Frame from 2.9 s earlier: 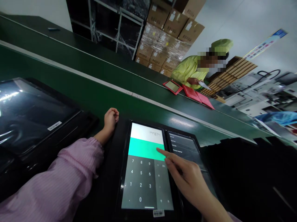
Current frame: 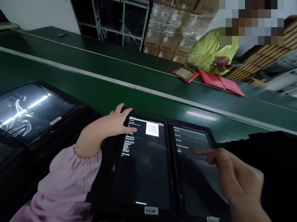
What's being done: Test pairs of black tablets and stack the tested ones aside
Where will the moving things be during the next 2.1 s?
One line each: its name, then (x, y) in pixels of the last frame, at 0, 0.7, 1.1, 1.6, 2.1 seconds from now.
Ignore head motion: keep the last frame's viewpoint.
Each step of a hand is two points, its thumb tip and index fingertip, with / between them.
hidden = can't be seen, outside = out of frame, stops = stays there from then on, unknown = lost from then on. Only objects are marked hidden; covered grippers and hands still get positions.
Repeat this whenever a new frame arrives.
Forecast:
left hand: (137, 130)/(129, 108) (131, 120)/(124, 102) (132, 119)/(123, 101) (131, 129)/(122, 105) (132, 128)/(122, 104)
right hand: (216, 151)/(205, 165) (209, 146)/(194, 143) (203, 148)/(191, 147) (200, 150)/(191, 149) (201, 150)/(191, 151)

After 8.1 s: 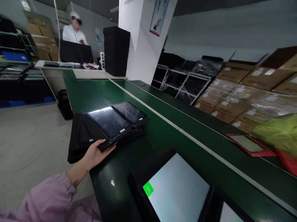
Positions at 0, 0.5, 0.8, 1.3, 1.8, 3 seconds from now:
black tray holding two tablets: (117, 120) (136, 140) (154, 159) (212, 220) stops

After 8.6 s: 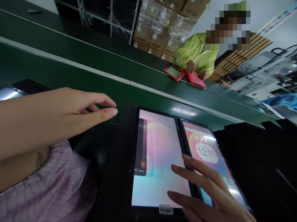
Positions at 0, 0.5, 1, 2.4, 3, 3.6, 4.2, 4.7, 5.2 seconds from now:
left hand: (116, 109)/(110, 106) (114, 108)/(108, 105) (115, 108)/(108, 108) (117, 105)/(111, 104) (141, 145)/(143, 112) (140, 135)/(139, 107) (134, 124)/(130, 102) (140, 113)/(128, 102) (136, 108)/(123, 101)
right hand: (183, 196)/(170, 199) (159, 205)/(148, 196) (198, 173)/(181, 161) (182, 151)/(168, 142) (168, 164)/(153, 154) (179, 151)/(166, 141) (217, 160)/(197, 153) (243, 201)/(222, 195) (240, 191)/(222, 184)

